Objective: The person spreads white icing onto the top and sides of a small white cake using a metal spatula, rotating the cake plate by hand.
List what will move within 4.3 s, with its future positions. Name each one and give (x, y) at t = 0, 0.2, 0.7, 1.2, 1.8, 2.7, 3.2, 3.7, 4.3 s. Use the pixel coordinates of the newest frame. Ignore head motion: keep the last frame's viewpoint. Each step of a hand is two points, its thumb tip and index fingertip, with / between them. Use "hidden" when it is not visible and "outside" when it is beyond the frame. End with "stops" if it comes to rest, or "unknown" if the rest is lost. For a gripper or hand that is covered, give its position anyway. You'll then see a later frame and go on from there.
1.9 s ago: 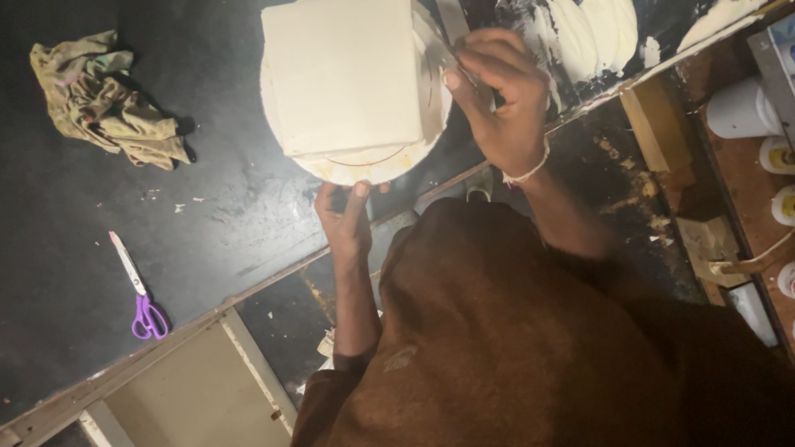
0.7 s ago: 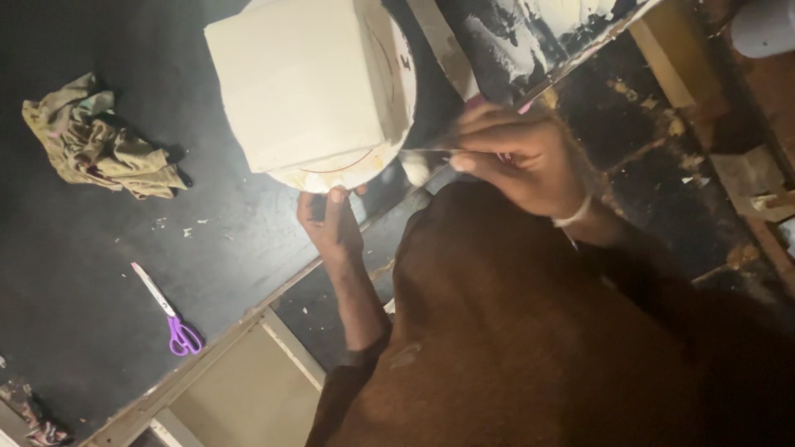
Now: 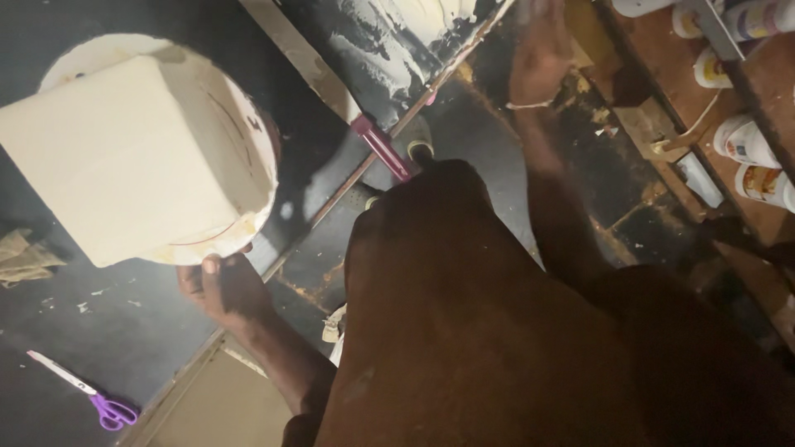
square white cake on round plate: (143, 155) (141, 156) (158, 145) (125, 166) (131, 178) (138, 179) (152, 173) (121, 169) (156, 186)
flat metal icing scraper: (460, 45) (495, 9) (562, 60) (202, 66) (151, 107) (215, 200) (430, 124) (485, 25) (559, 78)
left hand: (213, 261)/(204, 233) (217, 259)/(201, 230) (211, 251)/(204, 228) (187, 275)/(186, 252) (191, 277)/(188, 253) (199, 273)/(191, 247) (220, 268)/(201, 242) (232, 261)/(210, 226) (256, 248)/(228, 215)
right hand: (539, 24)/outside (520, 18)/outside (546, 90)/(549, 92) (235, 70)/(235, 64) (165, 127)/(175, 113) (243, 227)/(246, 204) (456, 153)/(449, 156) (507, 38)/(500, 4) (521, 123)/(532, 103)

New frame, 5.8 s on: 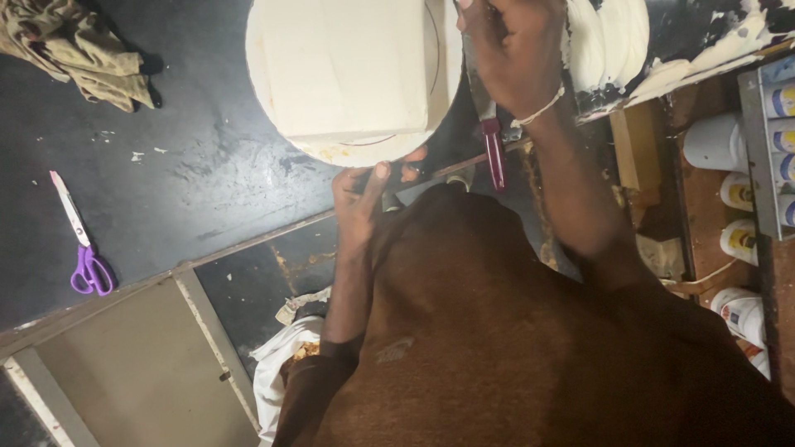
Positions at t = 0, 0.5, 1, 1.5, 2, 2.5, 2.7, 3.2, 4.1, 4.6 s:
square white cake on round plate: (352, 65) (345, 67) (347, 71) (338, 64) (352, 53) (326, 62) (342, 70) (333, 71) (325, 74) (325, 81)
flat metal icing scraper: hidden (440, 12) (443, 62) (534, 160) (668, 95) (618, 146) (604, 133) (537, 68) (441, 23) (424, 54)
left hand: (387, 161)/(404, 148) (391, 159)/(406, 141) (394, 157)/(406, 138) (383, 165)/(386, 146) (379, 171)/(382, 148) (370, 177)/(374, 162) (389, 176)/(398, 161) (326, 194)/(340, 166) (322, 179)/(336, 163) (330, 178)/(341, 163)
right hand: outside/(465, 12) (451, 18)/(448, 22) (458, 92)/(464, 90) (574, 167)/(561, 163) (679, 105)/(694, 85) (604, 164)/(635, 145) (639, 174)/(657, 160) (553, 102)/(542, 91) (449, 45)/(444, 55) (436, 80)/(434, 84)

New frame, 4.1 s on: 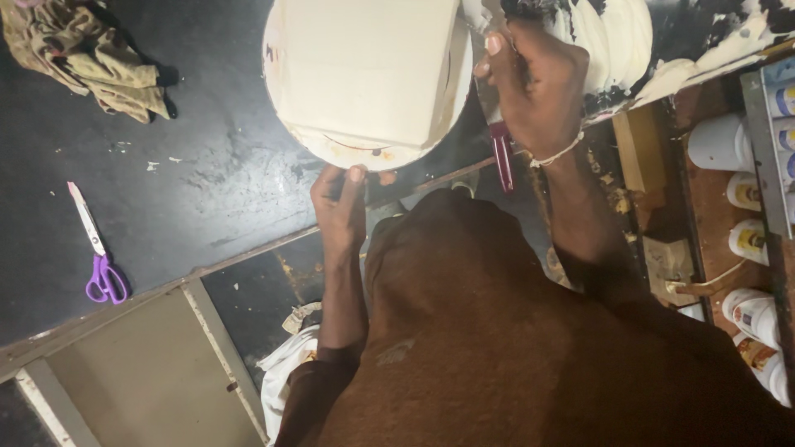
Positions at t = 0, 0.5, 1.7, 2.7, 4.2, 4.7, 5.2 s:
square white cake on round plate: (365, 68) (365, 74) (364, 65) (376, 76) (373, 84) (374, 83) (367, 73)
flat metal icing scraper: (484, 15) (467, 45) (703, 100) (541, 39) (477, 70) (472, 125) (640, 132)
left hand: (359, 170)/(371, 155) (367, 169)/(377, 155) (368, 182)/(371, 161) (386, 175)/(391, 161) (393, 173)/(395, 154) (393, 173)/(393, 155) (395, 180)/(390, 157)
right hand: (493, 35)/(485, 46) (480, 70)/(475, 74) (696, 116)/(695, 99) (578, 53)/(562, 43) (487, 101)/(486, 96) (495, 154)/(497, 140) (645, 162)/(629, 170)

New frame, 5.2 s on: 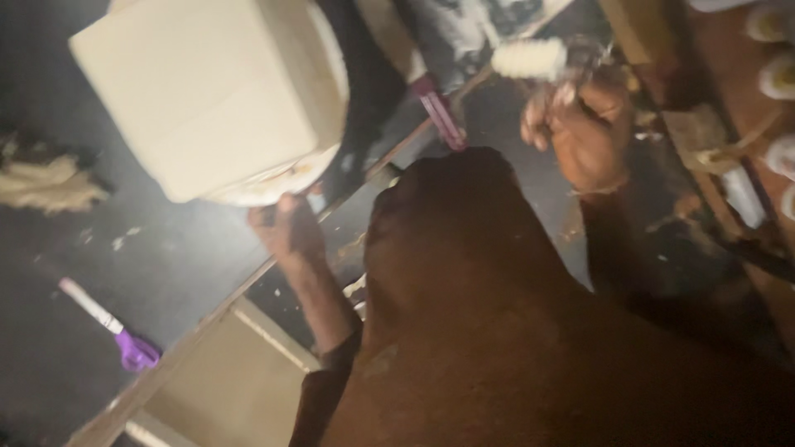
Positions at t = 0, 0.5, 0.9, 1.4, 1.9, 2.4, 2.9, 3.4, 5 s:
square white cake on round plate: (211, 93) (271, 93) (248, 117) (236, 97) (226, 106) (222, 102) (244, 84) (299, 85) (266, 113)
flat metal icing scraper: (544, 60) (554, 52) (610, 58) (540, 60) (443, 63) (303, 68) (505, 109) (589, 14) hidden
left hand: (291, 197)/(282, 171) (321, 186)/(312, 159) (324, 188)/(315, 161) (288, 192)/(306, 183) (280, 192)/(299, 182) (277, 193)/(293, 172) (292, 189)/(298, 174) (342, 182)/(335, 156) (330, 186)/(348, 167)
right hand: (560, 94)/(543, 108) (548, 73)/(563, 52) (601, 90)/(603, 68) unknown

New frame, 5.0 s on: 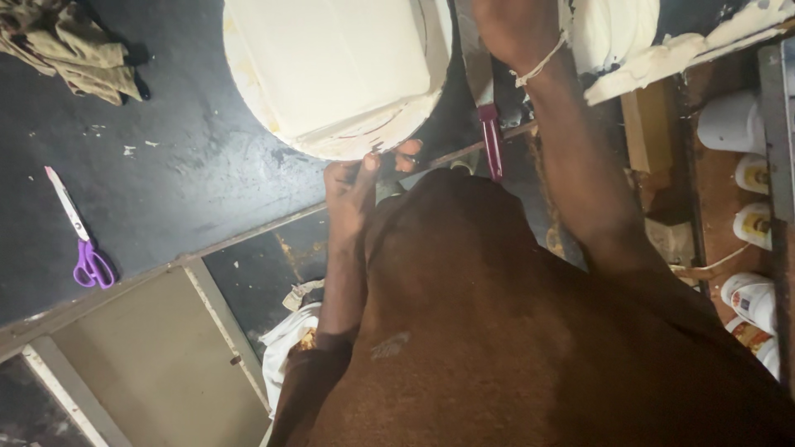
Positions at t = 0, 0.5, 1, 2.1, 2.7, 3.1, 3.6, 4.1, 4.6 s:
square white cake on round plate: (335, 60) (331, 60) (336, 59) (374, 35) (337, 47) (397, 55) (373, 56) stops
flat metal icing scraper: hidden hidden (448, 21) hidden (670, 112) (753, 38) outside (497, 5) (499, 11)
left hand: (375, 153)/(395, 142) (375, 151)/(395, 130) (381, 149)/(399, 131) (368, 158)/(375, 132) (358, 159)/(361, 155) (410, 148)/(420, 130) (386, 161)/(404, 144) stops

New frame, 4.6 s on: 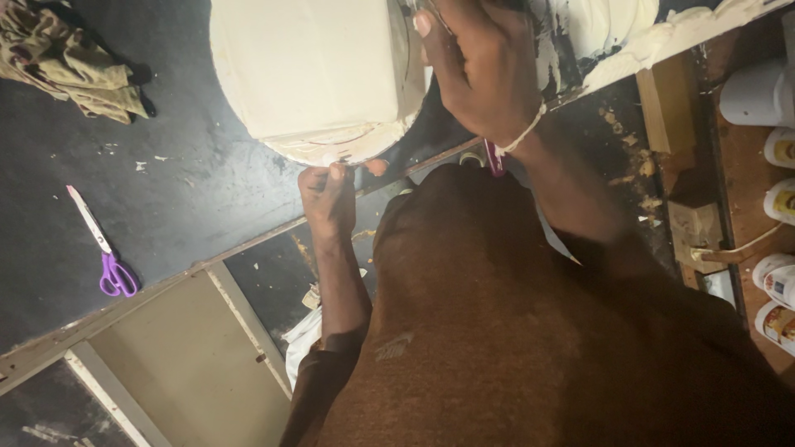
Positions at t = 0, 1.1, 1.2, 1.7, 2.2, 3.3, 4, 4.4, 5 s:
square white cake on round plate: (317, 65) (334, 49) (357, 52) (369, 58) (374, 77) (339, 68) (335, 70) (336, 69) (314, 70)
flat metal icing scraper: (414, 10) (767, 85) (747, 82) (680, 73) (767, 75) (451, 14) (437, 31) (430, 73) (677, 125)
left hand: (337, 167)/(358, 154) (351, 166)/(357, 153) (366, 167)/(373, 151) (368, 162)/(382, 159) (418, 159)/(420, 132) (380, 157)/(403, 147) (384, 153)/(407, 145) (388, 153)/(407, 140) (391, 163)/(374, 142)
right hand: (427, 18)/(423, 19) (734, 109)/(738, 93) (736, 83)/(749, 64) (693, 96)/(705, 65) (726, 92)/(730, 77) outside/(460, 13) (449, 33)/(444, 31) (452, 103)/(448, 96) (657, 165)/(660, 160)

